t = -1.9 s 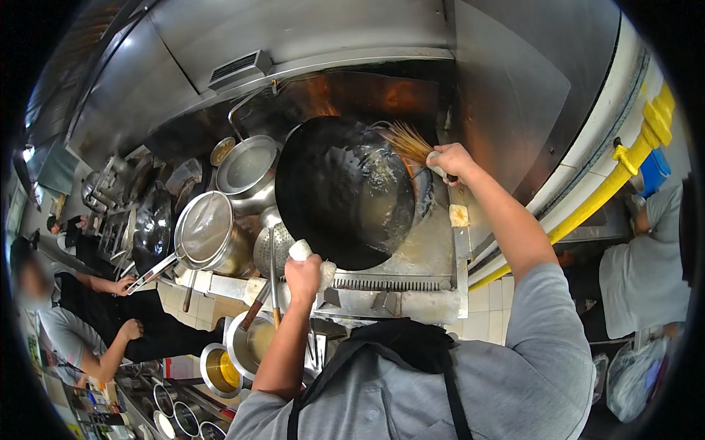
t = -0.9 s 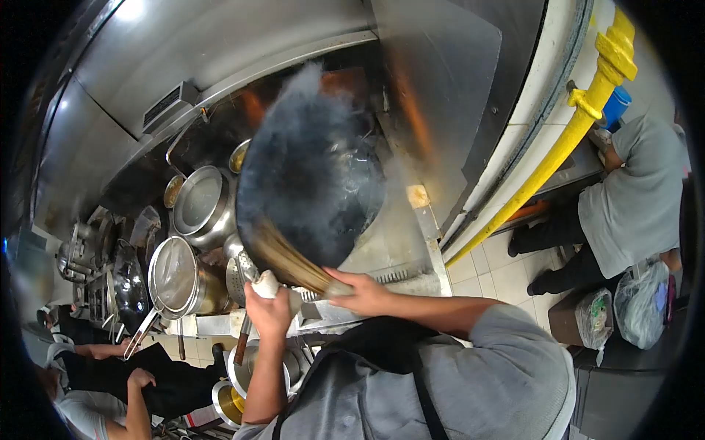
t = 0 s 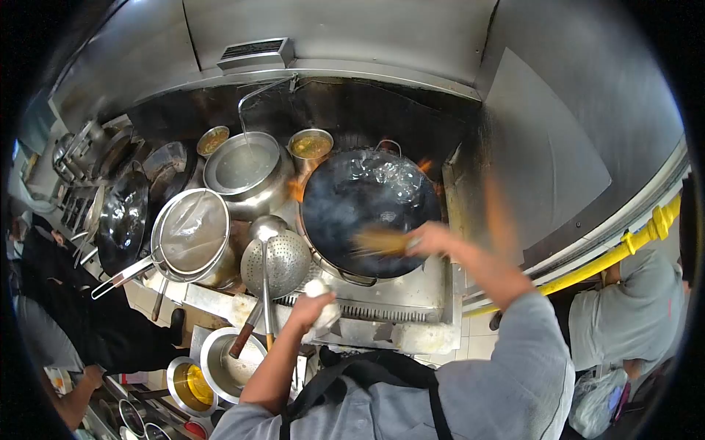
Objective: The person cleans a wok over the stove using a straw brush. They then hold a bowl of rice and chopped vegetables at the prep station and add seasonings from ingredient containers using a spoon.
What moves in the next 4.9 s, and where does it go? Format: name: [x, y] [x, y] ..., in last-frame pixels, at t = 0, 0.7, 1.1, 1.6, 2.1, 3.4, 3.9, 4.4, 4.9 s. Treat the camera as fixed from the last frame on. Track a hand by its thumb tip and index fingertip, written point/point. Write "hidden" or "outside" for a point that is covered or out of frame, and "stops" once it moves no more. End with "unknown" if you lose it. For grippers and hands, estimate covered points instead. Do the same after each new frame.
straw wok brush: [391, 242] [474, 186] [447, 334] hidden hidden outside stops
white cloth: [323, 305] [297, 323] stops
left hand: [332, 293]/[326, 298] [307, 358]/[279, 337] outside outside outside unknown
right hand: [410, 242]/[411, 230] [464, 209]/[469, 203] [426, 325]/[432, 300] [385, 432]/[359, 423] outside [384, 428]/[387, 419] [401, 428]/[404, 419] [400, 425]/[402, 416] [396, 433]/[399, 424]

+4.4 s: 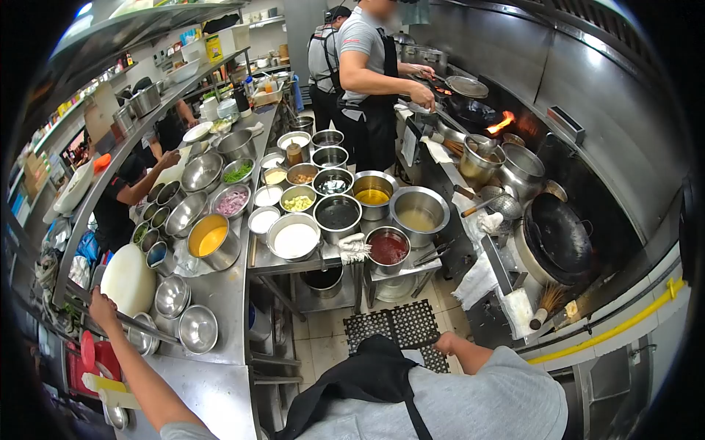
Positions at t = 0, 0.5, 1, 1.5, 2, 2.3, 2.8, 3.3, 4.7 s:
right hand: [433, 348]/[440, 348] [429, 344]/[437, 343] [426, 339]/[434, 336] [426, 338]/[432, 336] [425, 337]/[434, 338] [427, 338]/[436, 338] [420, 338]/[429, 338] [421, 342]/[427, 339] [416, 339]/[418, 338]

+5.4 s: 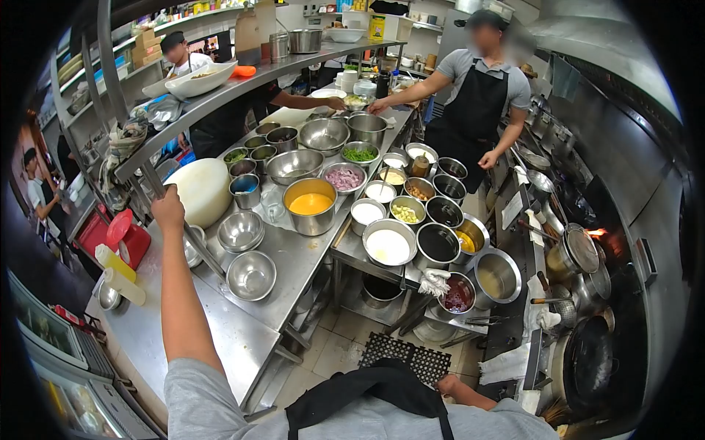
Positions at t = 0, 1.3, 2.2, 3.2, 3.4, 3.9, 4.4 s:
left hand: [173, 186]/[174, 197] [173, 185]/[175, 195] [173, 186]/[177, 197] [175, 180]/[177, 196] [185, 185]/[180, 194] [189, 187]/[187, 185] [273, 242]/[237, 234]
right hand: [432, 385]/[436, 387] [428, 384]/[433, 388] [433, 386]/[432, 383] [434, 382]/[433, 380] [435, 385]/[434, 384] [441, 379]/[444, 383] [526, 399]/[537, 395]

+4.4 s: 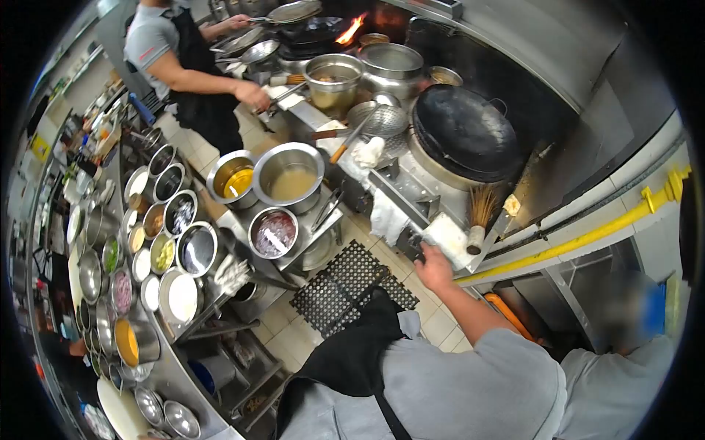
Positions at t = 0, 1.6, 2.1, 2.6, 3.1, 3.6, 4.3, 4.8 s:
steel bowl of rice and chopped vegetables: hidden outside [212, 424] [183, 379] [177, 353] [166, 328] [171, 337] [184, 356]
metal spoon: hidden hidden [132, 256] [125, 259] [127, 256] [114, 256] [122, 276] [128, 294]
left hand: [146, 422]/outside outside outside/[186, 435] [153, 394]/[150, 388] [146, 375]/[145, 370] [141, 354]/[142, 352] [142, 359]/[143, 358] [155, 380]/[155, 378]
right hand: [428, 255]/[437, 237] [238, 344]/[232, 331] [130, 258]/[134, 251] [124, 246]/[127, 247] [128, 250]/[132, 252] [113, 241]/[116, 245] [126, 266]/[130, 269] [136, 287]/[140, 289]

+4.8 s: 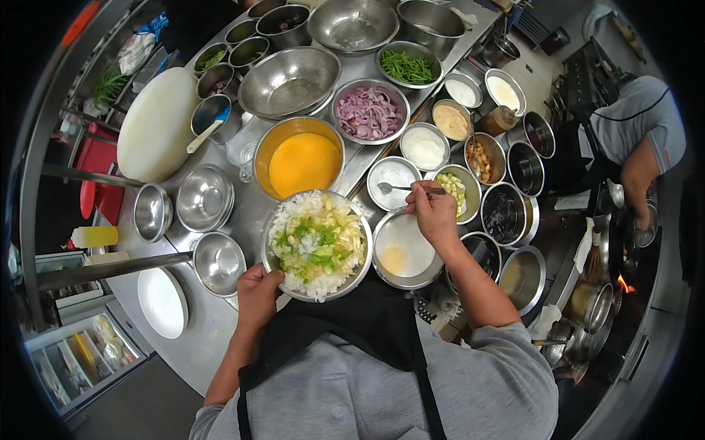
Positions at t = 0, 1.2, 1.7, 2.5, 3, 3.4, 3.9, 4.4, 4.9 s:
steel bowl of rice and chopped vegetables: [317, 245] [323, 247] [346, 230] [325, 244] [345, 229] [342, 229] [338, 230] [343, 225] [347, 222]
metal spoon: [409, 189] [417, 188] [438, 177] [414, 186] [422, 209] [432, 198] [473, 130] stops
left hand: [279, 270]/[284, 273] [287, 270]/[287, 277] [309, 252]/[308, 258] [288, 267]/[292, 270] [309, 251]/[306, 259] [307, 249]/[305, 257] [298, 250]/[299, 255] [304, 246]/[308, 247] [307, 241]/[307, 246]
right hand: [416, 187]/[411, 190] [438, 182]/[431, 186] [460, 173]/[453, 174] [431, 179]/[426, 183] [451, 198]/[441, 201] [468, 191]/[457, 193] [482, 129]/[474, 131] [476, 127]/[469, 129] [481, 129]/[475, 132]

